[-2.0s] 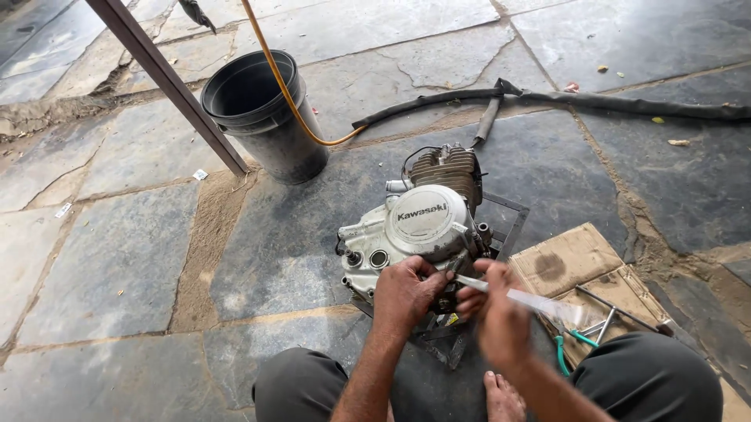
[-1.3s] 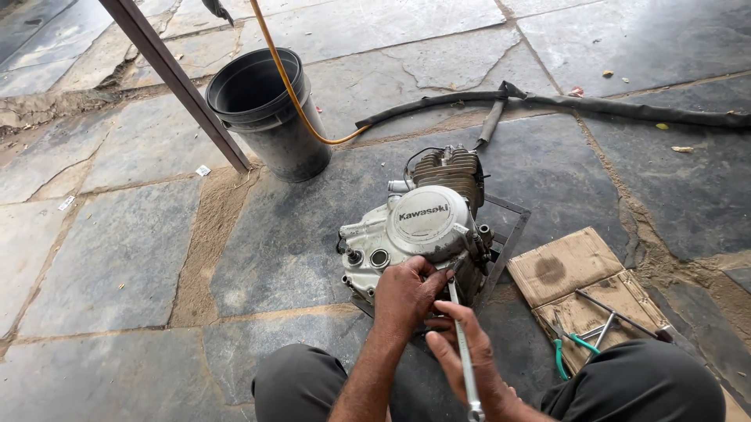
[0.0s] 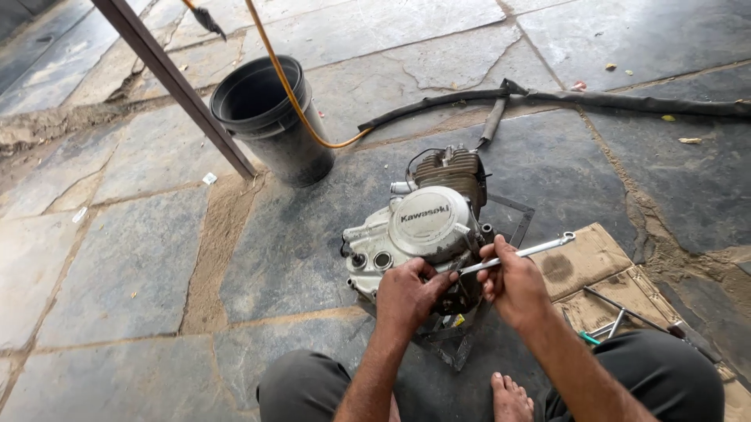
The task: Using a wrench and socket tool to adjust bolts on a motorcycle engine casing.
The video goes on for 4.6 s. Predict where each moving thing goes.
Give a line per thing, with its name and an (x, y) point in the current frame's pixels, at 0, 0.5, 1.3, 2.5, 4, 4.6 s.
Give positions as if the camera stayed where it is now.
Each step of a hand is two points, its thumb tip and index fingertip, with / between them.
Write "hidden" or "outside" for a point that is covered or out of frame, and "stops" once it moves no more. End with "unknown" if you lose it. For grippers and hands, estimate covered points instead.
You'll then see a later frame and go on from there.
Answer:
long silver ring wrench: (514, 256) (459, 348) (488, 344) (528, 310) (468, 358) (474, 346)
left hand: (454, 277)/(433, 286) (451, 277)/(434, 287) (452, 278)/(434, 289) (444, 264)/(432, 282) (452, 274)/(437, 283) (449, 275)/(439, 283)
right hand: (505, 244)/(487, 255) (428, 341)/(436, 304) (456, 317)/(447, 299) (512, 280)/(484, 289) (444, 330)/(441, 304) (453, 319)/(454, 293)

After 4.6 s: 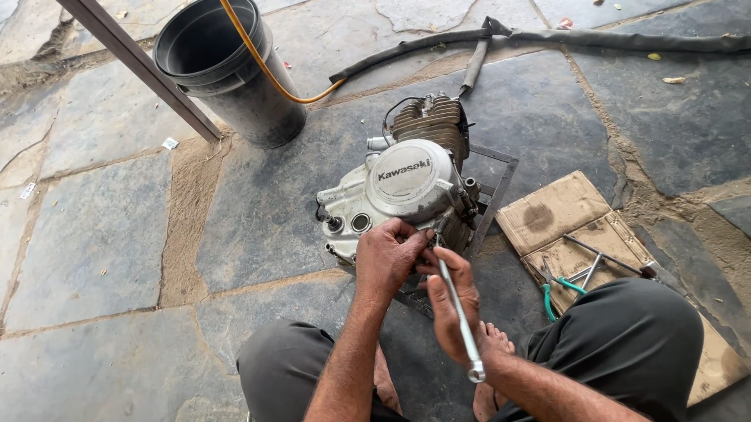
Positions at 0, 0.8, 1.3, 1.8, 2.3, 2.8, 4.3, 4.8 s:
long silver ring wrench: (455, 304) (508, 268) (458, 302) (506, 247) (466, 299) (457, 302) (452, 306) (516, 228)
right hand: (433, 277)/(434, 250) (494, 240)/(463, 248) (427, 275)/(426, 260) (487, 220)/(459, 239) (440, 266)/(425, 254) (445, 270)/(433, 252) (434, 283)/(431, 257) (499, 212)/(476, 227)

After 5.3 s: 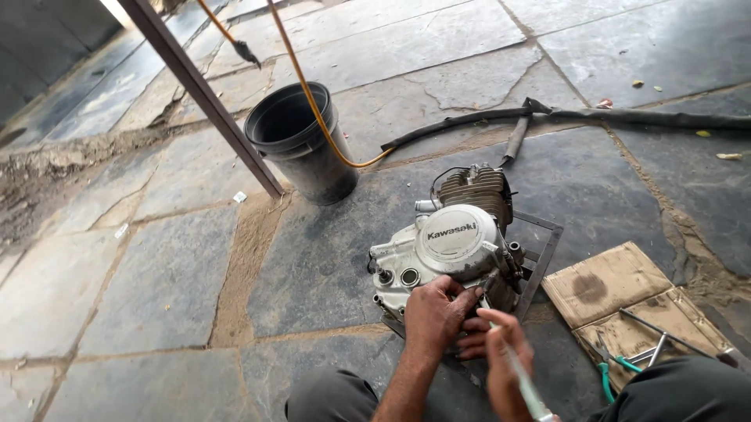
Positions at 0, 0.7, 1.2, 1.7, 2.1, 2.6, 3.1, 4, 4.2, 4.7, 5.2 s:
long silver ring wrench: (514, 360) (514, 361) (547, 275) (558, 313) (494, 361) (530, 344) (561, 321) (565, 292) (557, 334) (511, 361) (552, 339)
right hand: (489, 329)/(483, 309) (493, 332)/(477, 317) (542, 257)/(514, 275) (543, 290)/(514, 302) (472, 347)/(475, 317) (516, 311)/(491, 306) (563, 295)/(528, 305) (552, 267)/(521, 283) (545, 302)/(511, 317) (502, 336)/(484, 310) (540, 307)/(505, 304)

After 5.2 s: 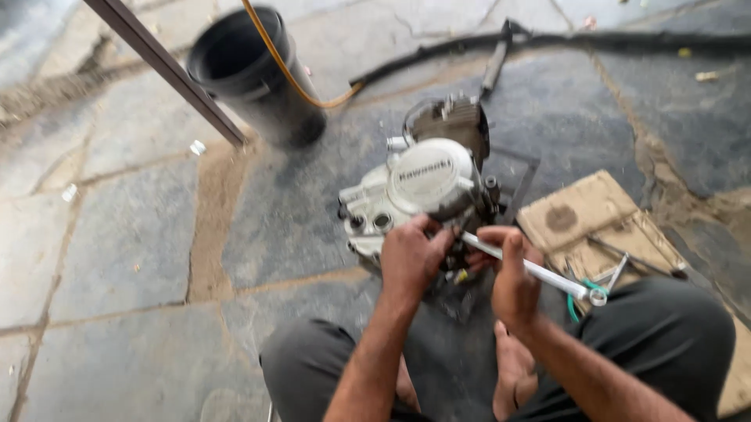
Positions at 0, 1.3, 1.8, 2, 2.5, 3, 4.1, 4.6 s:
long silver ring wrench: (528, 266) (479, 295) (534, 200) (551, 233) (518, 291) (531, 275) (494, 285) (511, 190)
left hand: (452, 230)/(438, 233) (460, 220)/(442, 234) (454, 218)/(437, 233) (446, 214)/(434, 232) (452, 222)/(445, 232) (457, 231)/(453, 235) (456, 228)/(446, 235) (457, 227)/(448, 232)
right hand: (517, 236)/(482, 236) (444, 276)/(451, 250) (506, 181)/(494, 204) (519, 204)/(496, 220) (489, 254)/(470, 248) (493, 244)/(471, 244) (502, 304)/(487, 294) (531, 155)/(518, 172)

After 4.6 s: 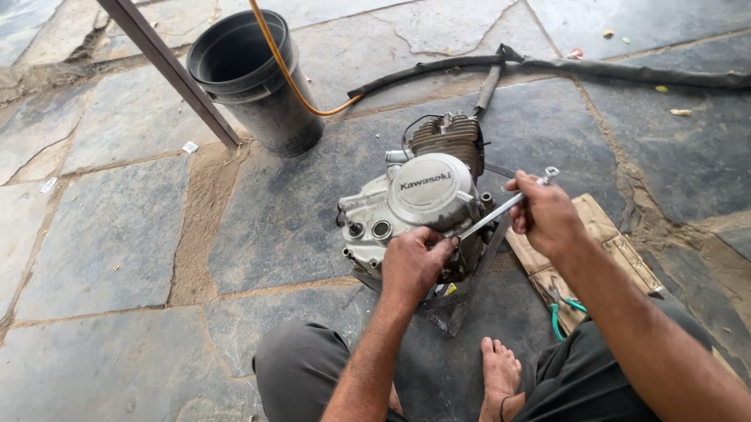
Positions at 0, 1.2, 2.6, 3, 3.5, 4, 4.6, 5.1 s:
long silver ring wrench: (505, 207) (477, 310) (544, 246) (502, 294) (522, 229) (538, 191) (526, 224) (488, 305)
left hand: (454, 240)/(444, 244) (454, 237)/(445, 241) (440, 249)/(440, 235) (451, 243)/(443, 245) (450, 242)/(444, 240) (452, 249)/(449, 233) (448, 239)/(447, 240) (452, 244)/(447, 245)
right hand: (524, 175)/(511, 191) (473, 358)/(468, 327) (588, 240)/(575, 260) (528, 316)/(513, 315) (536, 209)/(523, 212) (586, 168)/(557, 178) (571, 196)/(551, 210) (489, 323)/(487, 324)

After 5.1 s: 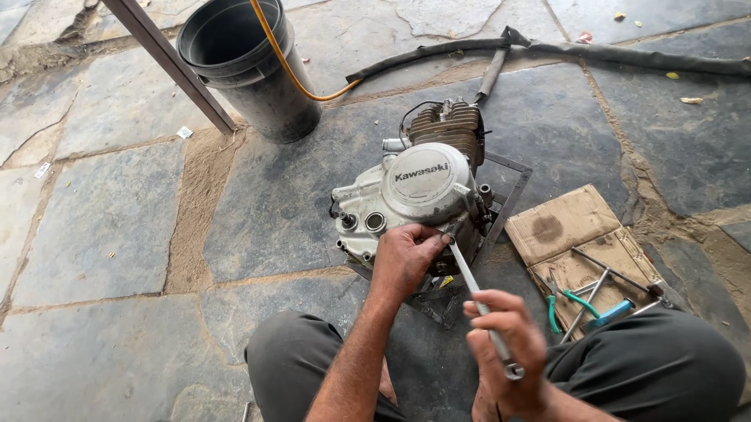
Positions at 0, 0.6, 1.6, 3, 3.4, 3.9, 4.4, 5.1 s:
long silver ring wrench: (480, 300) (486, 187) (540, 202) (542, 212) (548, 136) (549, 217) (552, 201) (569, 148)
left hand: (445, 237)/(440, 238) (446, 238)/(439, 238) (451, 239)/(437, 238) (432, 223)/(443, 233) (432, 214)/(430, 213) (457, 168)/(453, 161) (456, 172)/(452, 163) (458, 174)/(456, 166)
right hand: (481, 319)/(479, 319) (497, 160)/(491, 160) (575, 176)/(559, 184) (530, 202)/(538, 193) (558, 119)/(556, 117) (547, 216)/(543, 207) (547, 187)/(548, 178) (542, 151)/(538, 150)

